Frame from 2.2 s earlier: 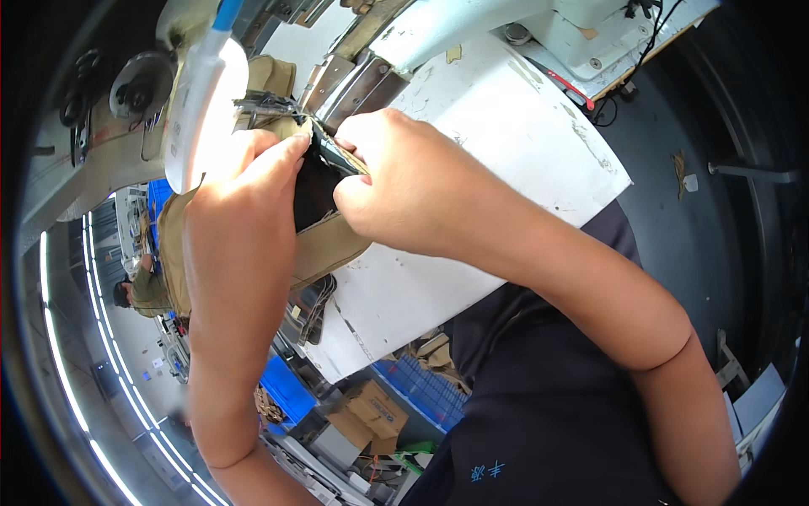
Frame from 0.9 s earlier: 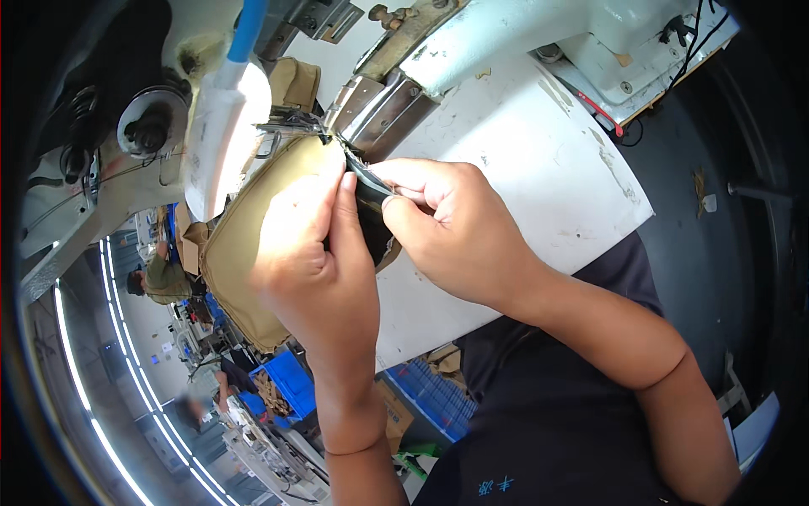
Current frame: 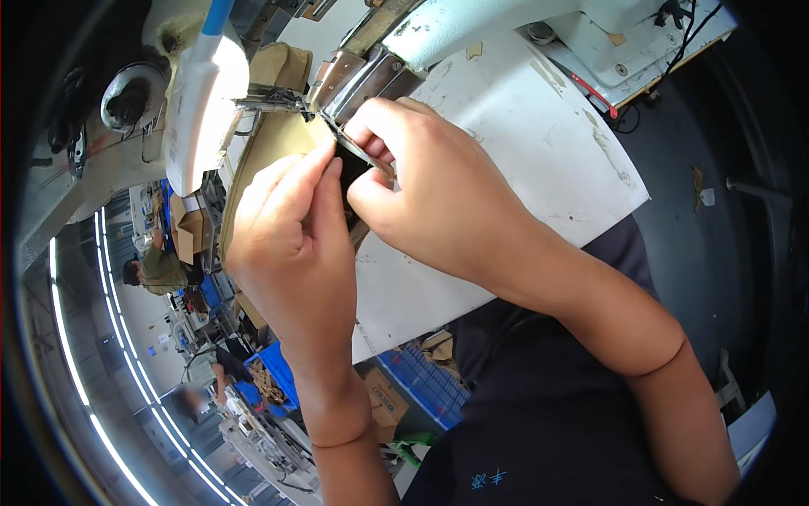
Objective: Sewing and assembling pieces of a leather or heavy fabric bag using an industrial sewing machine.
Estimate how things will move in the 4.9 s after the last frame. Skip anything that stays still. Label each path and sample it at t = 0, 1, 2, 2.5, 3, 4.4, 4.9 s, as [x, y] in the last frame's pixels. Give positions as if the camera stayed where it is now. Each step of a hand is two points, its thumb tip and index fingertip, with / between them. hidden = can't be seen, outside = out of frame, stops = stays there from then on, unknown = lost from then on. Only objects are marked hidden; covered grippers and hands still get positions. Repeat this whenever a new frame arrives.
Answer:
tan fabric pouch with black label: [272, 164] [307, 232] [313, 246] [324, 243] [391, 249] [306, 197] [321, 165]
left hand: [334, 166]/[328, 148] [278, 148]/[276, 122] [291, 165]/[309, 136] [304, 152]/[314, 127] [327, 129]/[317, 122] [275, 236]/[270, 190] [267, 188]/[274, 168]
right hand: [368, 160]/[375, 162] [321, 140]/[345, 147] [354, 161]/[368, 162] [355, 142]/[389, 157] [360, 135]/[387, 153] [357, 162]/[340, 156] outside

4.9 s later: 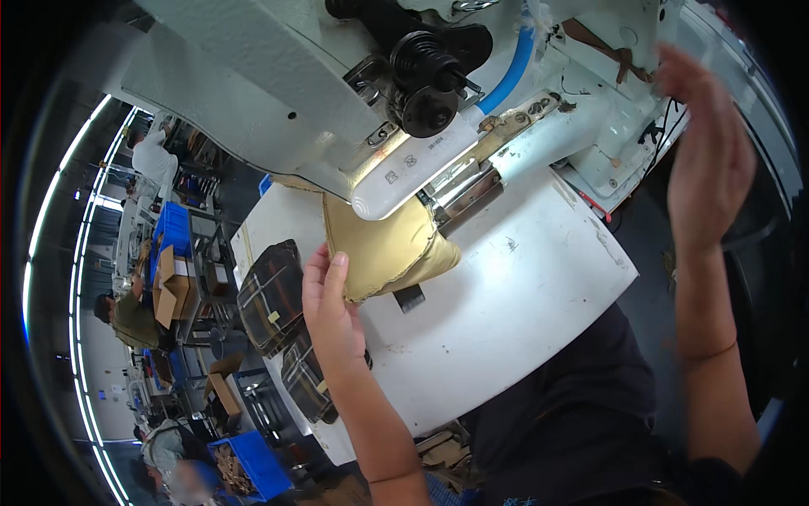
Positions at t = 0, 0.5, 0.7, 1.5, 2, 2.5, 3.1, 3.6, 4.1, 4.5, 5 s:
tan fabric pouch with black label: [386, 247] [403, 249] [394, 263] [381, 262] [381, 257] [381, 263] [368, 275] [363, 263] [318, 170] stops
red corded thread cutter: [595, 206] [595, 206] [595, 206] [595, 206] [604, 210] [635, 207] [453, 264] [463, 271] [621, 198] [609, 166] hidden
left hand: [334, 254]/[333, 239] [360, 254]/[375, 261] [356, 277]/[361, 280] [368, 308]/[374, 310] [369, 305]/[377, 310] [375, 311]/[383, 327] [363, 320]/[370, 340] [342, 301]/[352, 319] [287, 208]/[284, 212] [327, 454]/[329, 453] [451, 445]/[457, 445]

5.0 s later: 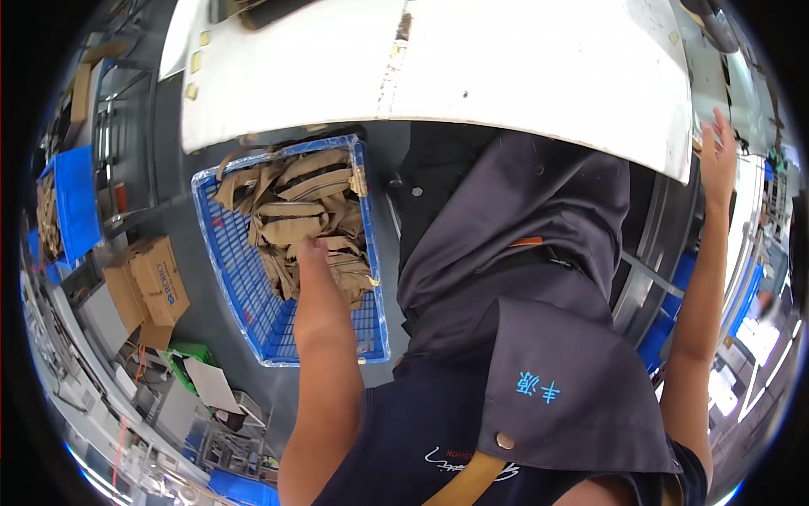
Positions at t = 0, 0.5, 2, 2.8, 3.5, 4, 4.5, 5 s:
tan zippered bag body with plaid lining: [293, 225] [67, 132] [647, 78] [729, 129] [657, 58] [672, 66] [693, 131] [680, 131]
tan fabric panel with plaid backing: [263, 8] [263, 8] [263, 8] outside [455, 109] [459, 122] [457, 142] [457, 117]
left hand: [307, 231]/[311, 235] [64, 310]/[41, 297] outside unknown
right hand: [709, 123]/[714, 109] [713, 118]/[743, 93] [657, 81]/[646, 60] unknown

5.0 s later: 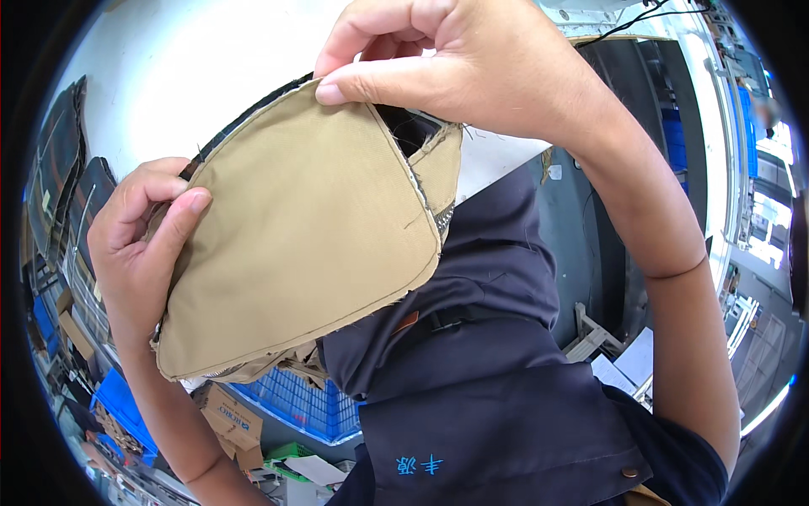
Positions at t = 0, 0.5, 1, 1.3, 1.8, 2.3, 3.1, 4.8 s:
tan zippered bag body with plaid lining: [427, 158] [424, 157] [425, 163] [423, 154] [418, 172] [416, 182] [347, 154] outside
tan fabric panel with plaid backing: [301, 230] [298, 226] [297, 226] [294, 221] [266, 240] [258, 243] [177, 125] hidden
left hand: [195, 201]/[188, 195] [188, 199]/[176, 198] [188, 201]/[176, 204] [189, 199]/[170, 200] [203, 199]/[181, 202] [193, 196]/[175, 197] [141, 51]/[144, 55] unknown
right hand: [342, 88]/[346, 84] [342, 74]/[363, 78] [347, 80]/[369, 79] [343, 88]/[356, 89] [314, 107]/[327, 93] [313, 109]/[319, 103] [314, 46]/[303, 59] unknown

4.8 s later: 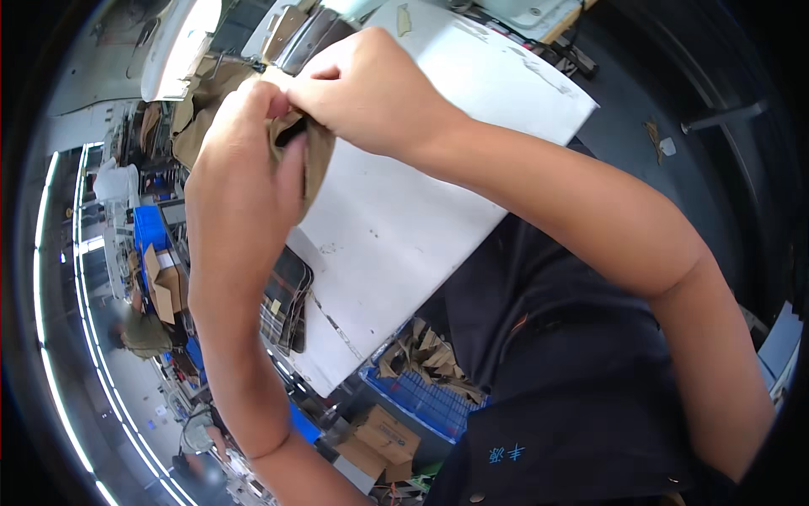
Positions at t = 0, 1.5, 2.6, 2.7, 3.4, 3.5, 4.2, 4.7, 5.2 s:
tan zippered bag body with plaid lining: [310, 158] [310, 169] [295, 137] [298, 137] [325, 122] [326, 117] [307, 93] [325, 174] [329, 167]
tan fabric panel with plaid backing: [281, 129] [252, 106] [243, 83] [244, 81] [222, 145] [217, 142] [234, 114] [239, 127] [244, 129]
left hand: [290, 135]/[287, 109] [284, 149]/[296, 100] [269, 98]/[269, 78] [270, 98]/[270, 79] [285, 92]/[282, 81] [286, 83]/[282, 74] [292, 114]/[293, 84] [289, 129]/[281, 115] [302, 142]/[286, 127]
right hand: [290, 88]/[333, 113] [355, 132]/[311, 117] [313, 82]/[310, 97] [314, 82]/[315, 97] [337, 100]/[315, 109] [334, 95]/[311, 106] [315, 107]/[310, 103] [351, 120]/[349, 132] [345, 128]/[325, 114]

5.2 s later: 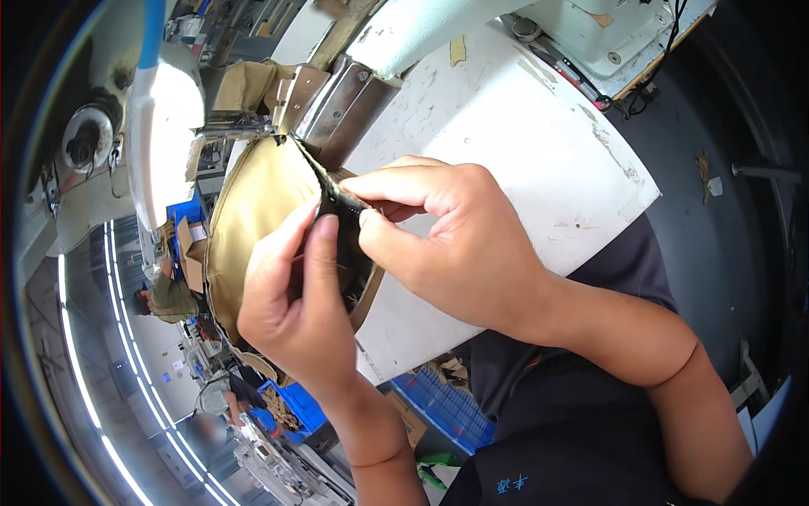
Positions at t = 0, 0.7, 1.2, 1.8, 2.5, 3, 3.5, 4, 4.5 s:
tan zippered bag body with plaid lining: [354, 259] [374, 245] [377, 235] [381, 234] [368, 233] [354, 227] [328, 217] [326, 208] [301, 191]
tan fabric panel with plaid backing: [259, 215] [258, 228] [261, 238] [261, 238] [248, 229] [240, 217] [217, 215] [206, 231] [217, 201]
left hand: [324, 222]/[306, 205] [348, 224]/[336, 195] [354, 220]/[337, 194] [357, 216]/[341, 190] [339, 224]/[324, 198] [323, 228]/[307, 202] [305, 186]/[293, 161] [304, 179]/[292, 157] [270, 194]/[260, 179]
right hand: [370, 222]/[348, 195] [376, 206]/[352, 194] [377, 201]/[353, 185] [379, 196]/[351, 185] [373, 204]/[344, 187] [373, 203]/[349, 187] [332, 176]/[315, 165] [332, 164]/[363, 185] [316, 150]/[357, 164]

